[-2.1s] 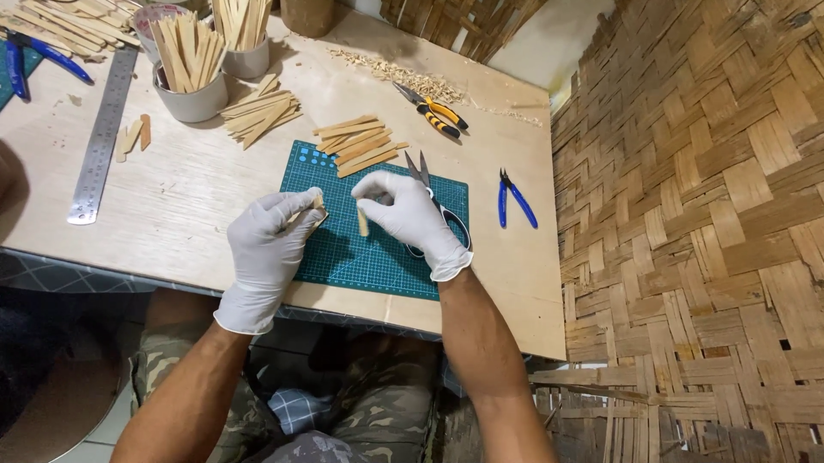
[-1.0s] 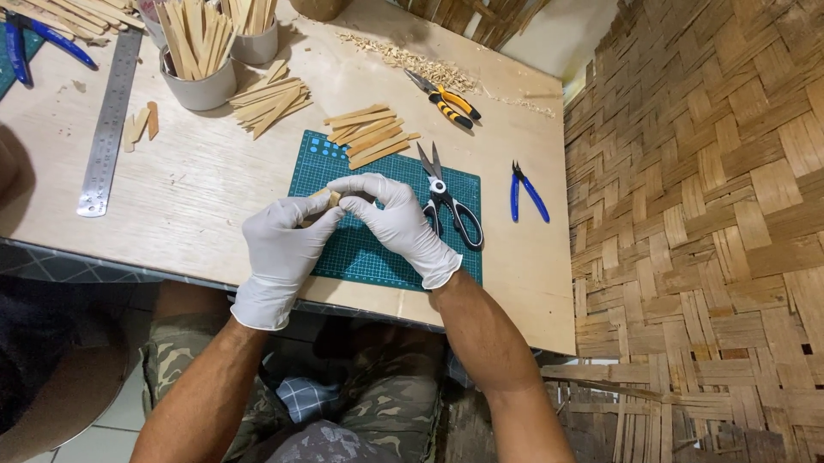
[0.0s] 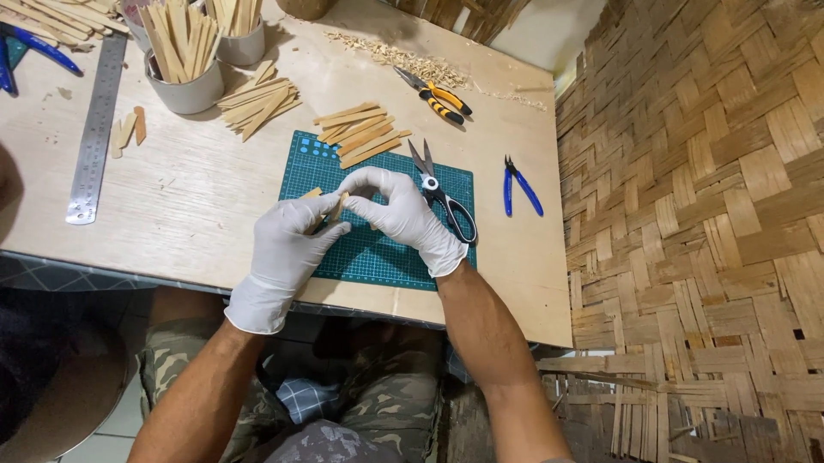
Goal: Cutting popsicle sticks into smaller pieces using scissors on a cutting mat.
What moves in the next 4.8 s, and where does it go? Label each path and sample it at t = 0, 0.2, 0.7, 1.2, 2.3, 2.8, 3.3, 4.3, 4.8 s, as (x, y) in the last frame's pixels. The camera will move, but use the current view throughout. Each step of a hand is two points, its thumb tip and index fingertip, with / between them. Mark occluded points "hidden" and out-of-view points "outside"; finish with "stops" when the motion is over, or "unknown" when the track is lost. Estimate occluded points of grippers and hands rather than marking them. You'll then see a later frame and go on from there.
black and white scissors: (434, 189) (434, 189) (434, 189) (434, 189) (434, 189) (434, 189) (434, 189) (455, 185) (441, 121)
light wooden popsicle stick piece: (339, 207) (345, 204) (352, 203) (343, 213) (335, 213) (337, 210) (376, 184) (431, 136) (398, 115)
short tan popsicle stick piece: (321, 223) (324, 226) (319, 226) (314, 226) hidden hidden (339, 218) stops
left hand: (339, 226)/(340, 194) (353, 232)/(346, 194) (345, 223)/(344, 201) (345, 226)/(339, 197) (339, 225)/(331, 211) (337, 223)/(328, 210) (353, 220)/(339, 194) (431, 146)/(430, 137) (394, 120)/(402, 117)
right hand: (341, 196)/(339, 184) (349, 189)/(347, 178) (358, 187)/(351, 176) (344, 213)/(334, 201) (332, 219)/(327, 204) (335, 215)/(333, 198) (384, 173)/(383, 157) (419, 228)/(457, 209) (452, 185)/(446, 163)

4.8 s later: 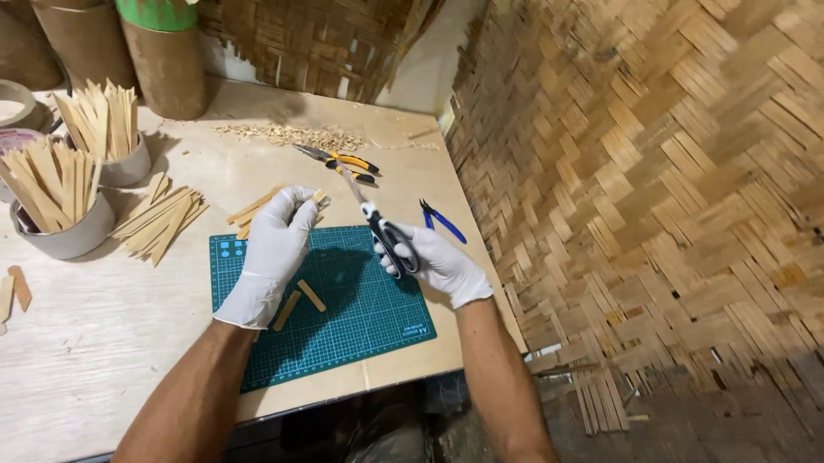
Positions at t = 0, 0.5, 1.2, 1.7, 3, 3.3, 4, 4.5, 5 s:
black and white scissors: (373, 219) (355, 198) (335, 223) (339, 229) (340, 232) (363, 213) (373, 238) stops
short pale popsicle stick piece: (312, 296) (312, 296) (312, 296) (312, 296) (312, 296) (312, 296) (312, 296) (316, 287) (336, 244)
light wooden popsicle stick piece: (318, 198) (319, 198) (315, 202) (315, 206) (319, 206) (305, 195) (296, 210) (300, 226) (329, 242)
left hand: (316, 203)/(323, 199) (314, 200)/(321, 201) (309, 199)/(315, 202) (311, 199)/(318, 207) (319, 204)/(325, 211) (301, 194)/(314, 202) (300, 221)/(296, 211) (304, 227)/(304, 215) (333, 243)/(332, 230)
right hand: (389, 249)/(375, 227) (343, 233)/(340, 203) (331, 256)/(328, 233) (333, 262)/(329, 236) (327, 259)/(323, 248) (348, 241)/(359, 219) (338, 261)/(333, 247) (314, 308)/(306, 269) (339, 234)/(340, 215)

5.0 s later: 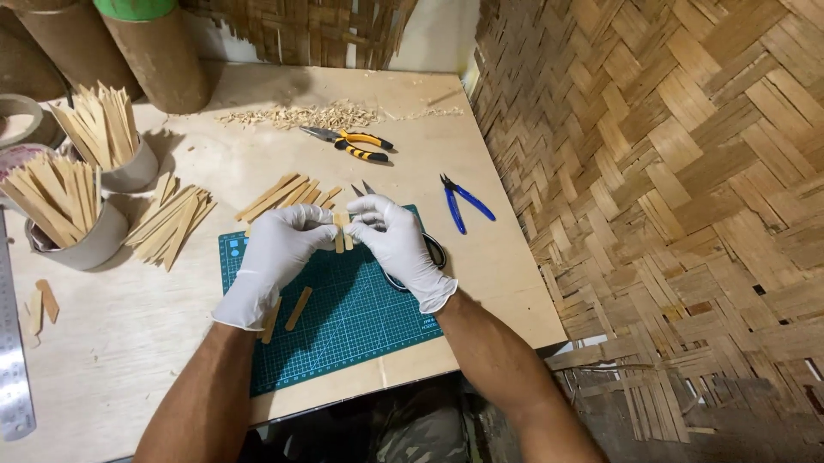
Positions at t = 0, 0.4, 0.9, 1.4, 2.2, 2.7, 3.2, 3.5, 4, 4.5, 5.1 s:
short pale popsicle stick piece: (349, 234) (346, 236) (342, 235) (340, 234) (338, 231) hidden hidden hidden (326, 249) stops
light wooden popsicle stick piece: (339, 234) (343, 236) (341, 235) (339, 234) (337, 231) hidden hidden hidden (327, 249) stops
short tan popsicle stick piece: (299, 307) (299, 307) (299, 307) (299, 307) (299, 307) (299, 307) (310, 297) (317, 290) (323, 247) stops
left hand: (342, 236)/(341, 222) (342, 238)/(341, 225) (339, 242)/(337, 230) (338, 241)/(337, 229) (335, 244)/(334, 232) (317, 263)/(322, 249) (302, 309)/(302, 304) (312, 306)/(312, 297) (337, 250)/(332, 243) (331, 260)/(329, 251) (324, 262)/(324, 253)
right hand: (348, 226)/(346, 205) (346, 228)/(346, 217) (348, 236)/(341, 223) (343, 239)/(341, 224) (339, 236)/(344, 227) (338, 238)/(343, 231) (343, 239)/(346, 231) (340, 239)/(344, 232) (331, 250)/(332, 238) (328, 257)/(328, 241) (326, 259)/(328, 243)

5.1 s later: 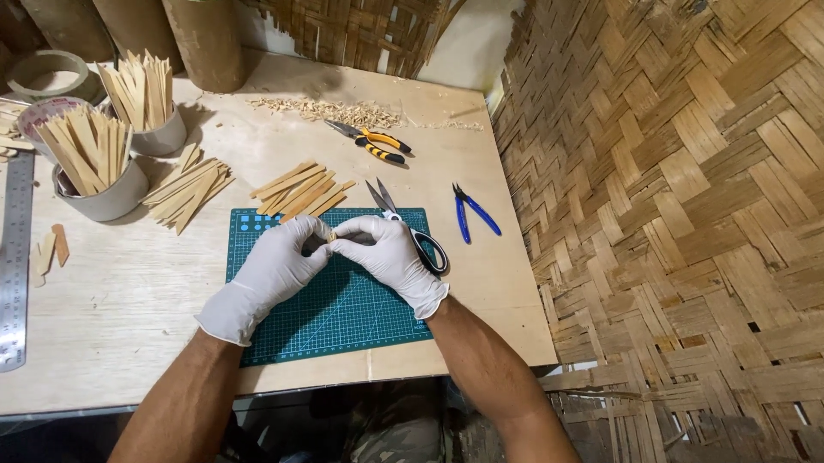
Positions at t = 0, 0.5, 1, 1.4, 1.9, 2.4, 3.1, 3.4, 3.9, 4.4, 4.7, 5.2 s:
short pale popsicle stick piece: (332, 237) (333, 240) (336, 239) (335, 236) (332, 240) (331, 240) (331, 242) (330, 241) (330, 242) (308, 232) hidden hidden
light wooden popsicle stick piece: (332, 237) (333, 240) (336, 239) (335, 236) (332, 240) (331, 240) (331, 242) (330, 241) (330, 242) (308, 232) hidden hidden
short tan popsicle stick piece: (331, 237) (332, 240) (335, 239) (334, 236) (331, 240) (330, 240) (329, 242) (329, 241) (328, 242) (308, 232) hidden hidden
left hand: (327, 249)/(329, 241) (328, 253)/(331, 244) (332, 259)/(337, 247) (338, 253)/(337, 243) (332, 254)/(332, 244) (331, 255)/(331, 245) (331, 255)/(328, 244) (334, 255)/(328, 245) (324, 257)/(321, 253) (322, 228)/(301, 230) (328, 231)/(308, 230) (344, 234)/(324, 231)

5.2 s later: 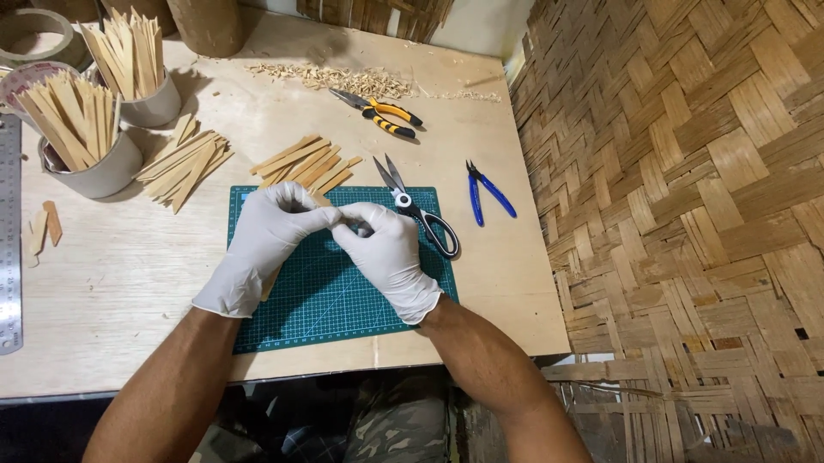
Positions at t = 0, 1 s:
left hand: (353, 216)/(332, 213) (215, 139)/(279, 140)
right hand: (335, 216)/(338, 215) (343, 246)/(345, 245)

